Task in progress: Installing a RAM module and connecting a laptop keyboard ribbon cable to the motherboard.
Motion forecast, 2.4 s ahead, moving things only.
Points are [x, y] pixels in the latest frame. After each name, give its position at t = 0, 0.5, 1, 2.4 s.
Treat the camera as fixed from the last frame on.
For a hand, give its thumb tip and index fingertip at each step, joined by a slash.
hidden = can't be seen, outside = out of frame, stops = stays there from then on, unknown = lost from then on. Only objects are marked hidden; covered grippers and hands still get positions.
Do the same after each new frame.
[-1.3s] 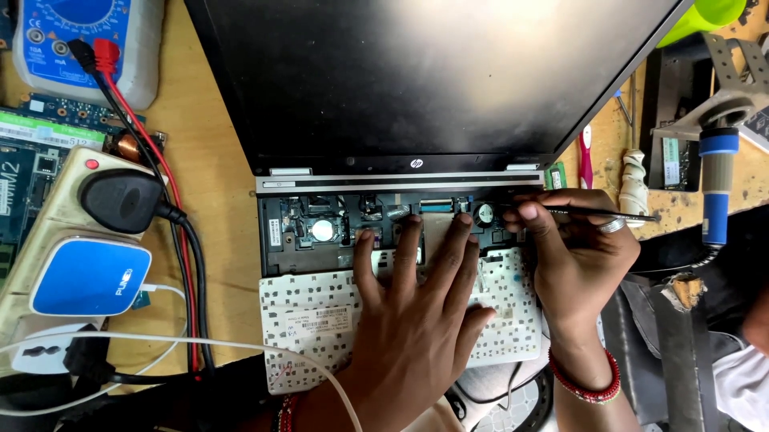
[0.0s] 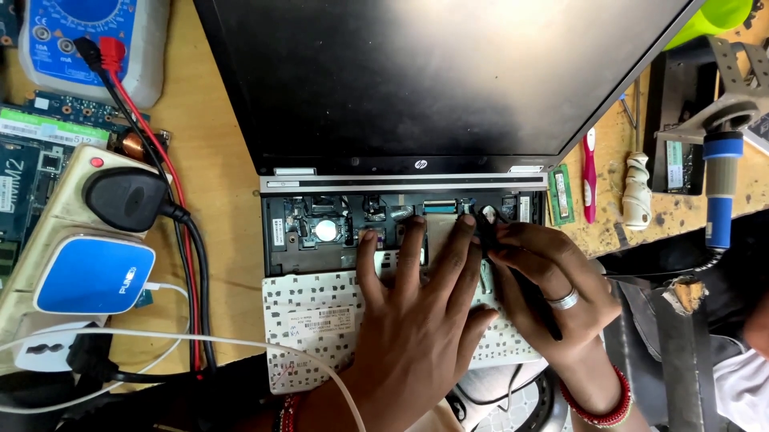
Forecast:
black tweezers: [520, 280] [520, 281] [549, 263] [547, 258]
right hand: [493, 255]/[498, 254] [493, 258]/[497, 257] [502, 246]/[524, 253] [501, 241]/[524, 248]

